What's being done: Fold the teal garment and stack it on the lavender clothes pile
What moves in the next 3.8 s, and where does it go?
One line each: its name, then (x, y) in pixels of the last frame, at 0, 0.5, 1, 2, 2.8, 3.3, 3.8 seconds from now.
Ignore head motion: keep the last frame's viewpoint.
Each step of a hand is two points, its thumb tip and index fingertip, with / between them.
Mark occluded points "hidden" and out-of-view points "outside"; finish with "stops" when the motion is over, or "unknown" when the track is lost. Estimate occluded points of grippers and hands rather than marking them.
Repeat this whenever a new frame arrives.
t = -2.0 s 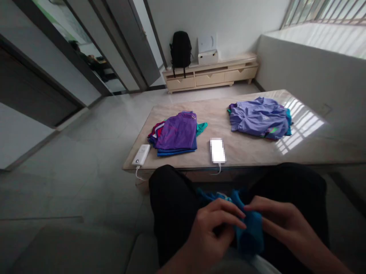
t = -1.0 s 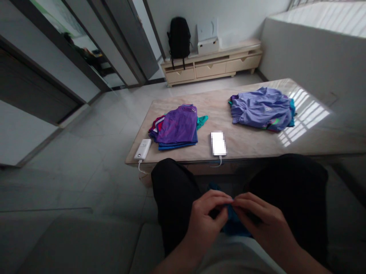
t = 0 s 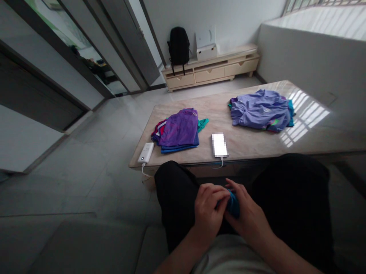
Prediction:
teal garment: (233, 204) (235, 190) (230, 193) (227, 192) (235, 187) (245, 184) (249, 187)
left hand: (228, 196)/(230, 195) (217, 190)/(217, 188) (210, 190)/(208, 188) (212, 195)/(213, 195) (215, 194)/(216, 195) (211, 192)/(215, 185) (205, 190)/(212, 189)
right hand: (229, 206)/(226, 183) (254, 182)/(250, 177) (248, 183)/(244, 182) (241, 179)/(234, 176) (257, 176)/(253, 173) (277, 170)/(275, 169) (283, 193)/(274, 177)

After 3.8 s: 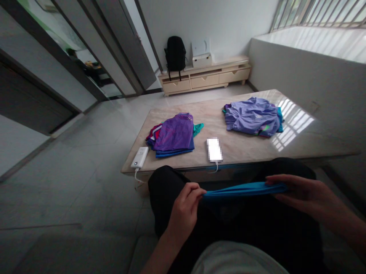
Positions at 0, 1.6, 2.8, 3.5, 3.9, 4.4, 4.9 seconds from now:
teal garment: (243, 191) (272, 86) (267, 116) (258, 114) stops
purple garment: (175, 132) (175, 132) (175, 132) (175, 132) (175, 132) (184, 115) (188, 110)
left hand: (199, 195)/(207, 194) (242, 102)/(247, 101) (246, 102)/(248, 103) (180, 139)/(177, 134) (176, 142)/(175, 138) (172, 139)/(171, 137) (159, 128)/(159, 123)
right hand: (275, 197)/(266, 181) (310, 114)/(310, 113) (305, 103)/(302, 103) (243, 133)/(241, 132) (234, 141)/(231, 140) (232, 147)/(229, 146) (228, 152)/(224, 150)

